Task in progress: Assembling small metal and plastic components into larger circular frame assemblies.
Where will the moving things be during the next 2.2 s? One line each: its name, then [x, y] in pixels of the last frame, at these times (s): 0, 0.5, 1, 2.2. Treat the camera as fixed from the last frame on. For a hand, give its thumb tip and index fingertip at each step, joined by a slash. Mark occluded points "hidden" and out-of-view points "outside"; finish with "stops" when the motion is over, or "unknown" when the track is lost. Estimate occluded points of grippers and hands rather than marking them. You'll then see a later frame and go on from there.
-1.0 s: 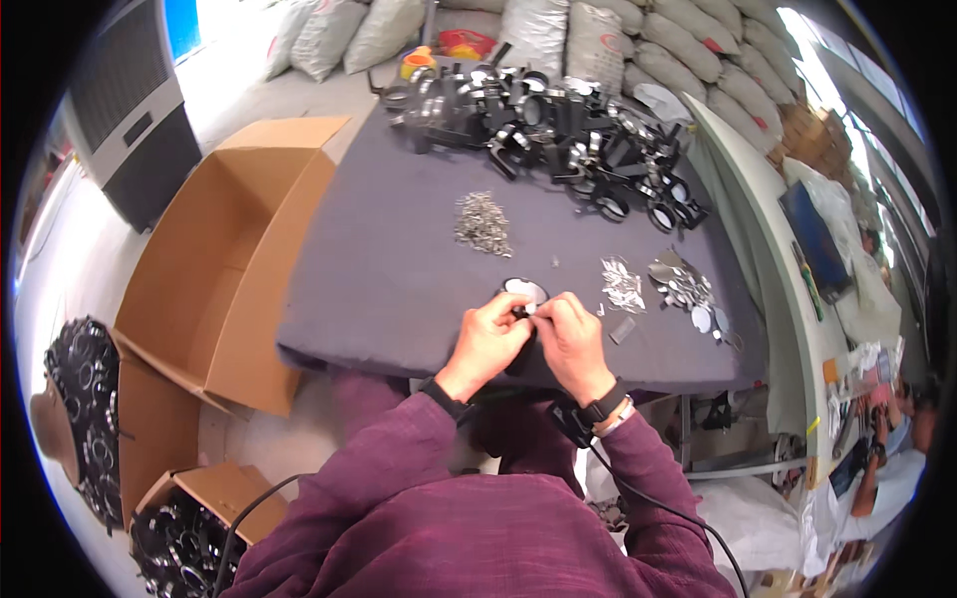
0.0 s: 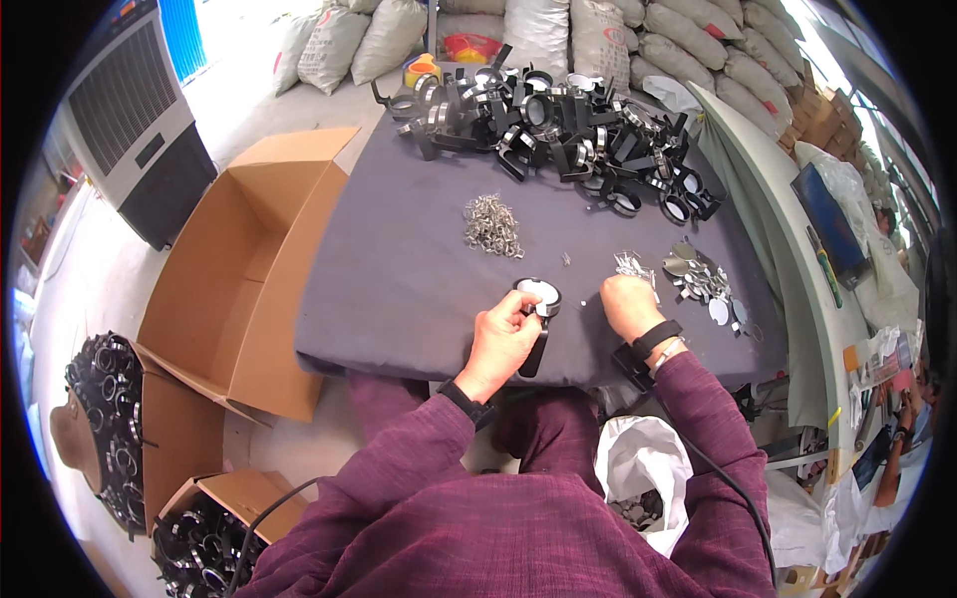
small silver metal piece: hidden [596, 300] [544, 311] hidden
right hand: [614, 304]/[616, 302] [597, 305]/[599, 299] [551, 319]/[550, 315] [540, 323]/[548, 302]

